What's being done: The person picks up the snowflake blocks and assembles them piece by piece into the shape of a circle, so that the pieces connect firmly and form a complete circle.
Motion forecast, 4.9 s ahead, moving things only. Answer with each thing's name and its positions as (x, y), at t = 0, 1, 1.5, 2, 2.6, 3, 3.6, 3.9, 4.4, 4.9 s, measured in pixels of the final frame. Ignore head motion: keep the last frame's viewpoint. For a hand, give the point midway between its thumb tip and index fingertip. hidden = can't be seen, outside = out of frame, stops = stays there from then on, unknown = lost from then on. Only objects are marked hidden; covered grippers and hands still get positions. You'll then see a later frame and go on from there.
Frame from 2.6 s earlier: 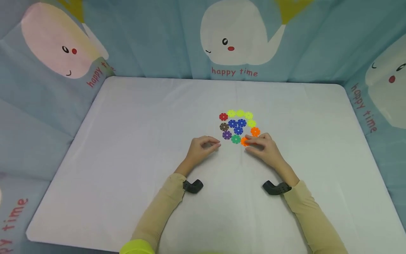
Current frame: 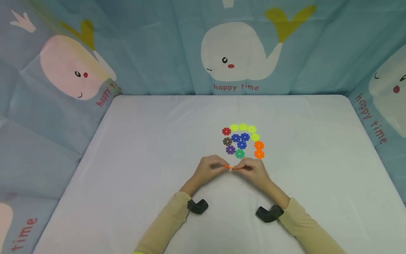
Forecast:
orange snowflake block: (230, 168) (221, 157) stops
neon yellow snowflake block: (255, 137) (255, 137) (255, 137) (255, 137) (255, 137) (255, 137) (255, 137) (254, 135) (256, 135) (238, 149)
left hand: (224, 168) (217, 158) stops
right hand: (233, 171) (259, 152) (258, 152) (258, 153) (235, 161) (241, 147) (246, 135) (251, 134) (251, 136) (237, 147)

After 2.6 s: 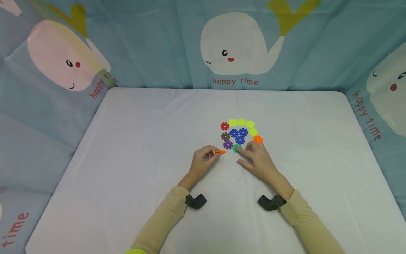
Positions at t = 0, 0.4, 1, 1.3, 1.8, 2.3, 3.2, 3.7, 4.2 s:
neon yellow snowflake block: (253, 132) (253, 132) (253, 132) (253, 131) (254, 131) (237, 145) (230, 153) (228, 157) (228, 158)
right hand: (234, 157) (239, 142) (245, 131) (250, 130) (249, 132) (236, 143) (228, 151) (226, 153) (225, 153)

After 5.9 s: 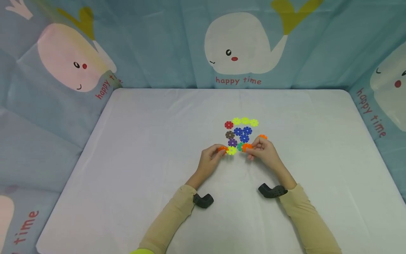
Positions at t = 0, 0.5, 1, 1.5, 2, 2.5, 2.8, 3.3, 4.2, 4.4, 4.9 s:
orange snowflake block: (224, 149) (224, 149) (224, 150) (223, 150) (224, 150) (223, 149) (224, 149) (222, 148) (223, 166) stops
orange snowflake block: (247, 147) (243, 150) (243, 151) (241, 152) (240, 151) (240, 149) (240, 148) (237, 150) (234, 155) (234, 155) (230, 151)
neon yellow snowflake block: (232, 150) (232, 151) (233, 152) (232, 152) (233, 152) (232, 150) (233, 150) (230, 150) (228, 161) (228, 161) (225, 158)
right hand: (246, 150) (242, 152) (243, 152) (240, 154) (239, 154) (240, 151) (241, 150) (239, 154) (234, 156) (235, 155) (253, 123)

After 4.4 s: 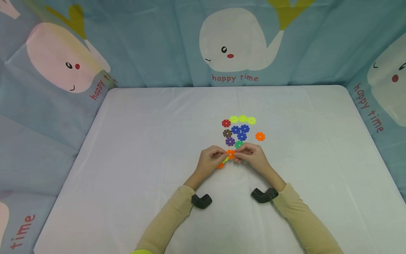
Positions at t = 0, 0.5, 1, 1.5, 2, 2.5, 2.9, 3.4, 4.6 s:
neon yellow snowflake block: (251, 121) (251, 121) (253, 121) (241, 129) (233, 147) (234, 152) stops
right hand: (232, 154) (251, 121) (250, 121) (242, 129) (234, 150) (234, 153) stops

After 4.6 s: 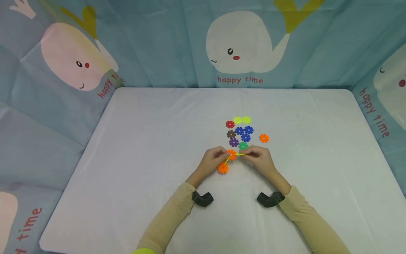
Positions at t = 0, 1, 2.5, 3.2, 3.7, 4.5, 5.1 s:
orange snowflake block: (232, 155) (232, 155) (230, 152) (230, 154) (231, 154) (228, 157) (222, 164)
orange snowflake block: (264, 138) (264, 138) (247, 151) (244, 154) (246, 153) (241, 150) (234, 152)
neon yellow snowflake block: (226, 162) (227, 161) (226, 159) (224, 160) (226, 161) (224, 163) (222, 170)
neon yellow snowflake block: (239, 155) (240, 155) (238, 152) (237, 154) (237, 154) (234, 153) (228, 157)
right hand: (238, 156) (238, 156) (246, 150) (244, 153) (243, 153) (239, 150) (240, 131)

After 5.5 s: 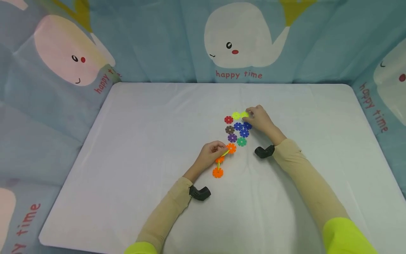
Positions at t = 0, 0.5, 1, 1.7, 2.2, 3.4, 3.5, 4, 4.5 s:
neon yellow snowflake block: (245, 115) (247, 113) (247, 123) (239, 142) (238, 145) (236, 147) stops
right hand: (242, 114) (244, 113) (246, 124) (239, 146) (238, 148) (236, 150) stops

